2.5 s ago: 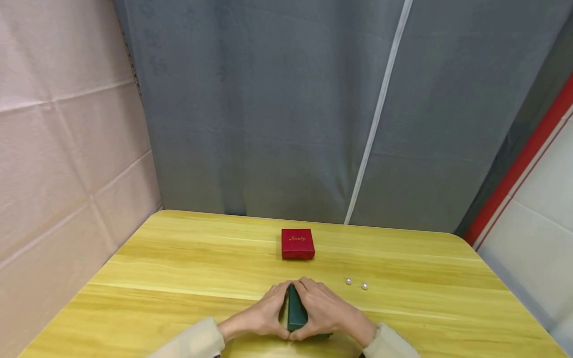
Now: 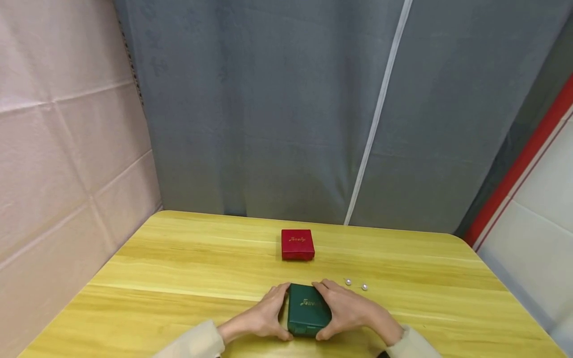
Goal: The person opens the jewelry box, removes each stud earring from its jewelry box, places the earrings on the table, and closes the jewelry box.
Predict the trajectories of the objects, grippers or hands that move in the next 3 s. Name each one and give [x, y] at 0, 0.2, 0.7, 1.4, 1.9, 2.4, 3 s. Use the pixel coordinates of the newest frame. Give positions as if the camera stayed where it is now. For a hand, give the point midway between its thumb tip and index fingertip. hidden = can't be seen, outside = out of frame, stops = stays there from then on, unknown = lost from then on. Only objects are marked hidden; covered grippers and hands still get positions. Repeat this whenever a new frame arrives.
green jewelry box lid: hidden [309, 308] [310, 308] [311, 307] [312, 306] [316, 304] [320, 302]

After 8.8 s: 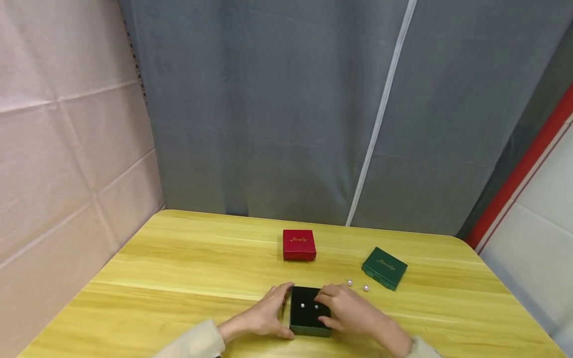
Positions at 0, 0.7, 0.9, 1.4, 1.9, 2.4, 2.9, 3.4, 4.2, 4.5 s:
small pearl stud earring: [316, 306] hidden hidden hidden hidden hidden [325, 297] [347, 283] [352, 292] [351, 292]
right hand: [317, 315] [315, 314] [314, 312] [315, 311] [317, 310] [320, 309] [327, 301] [346, 288] [353, 294] [352, 295]

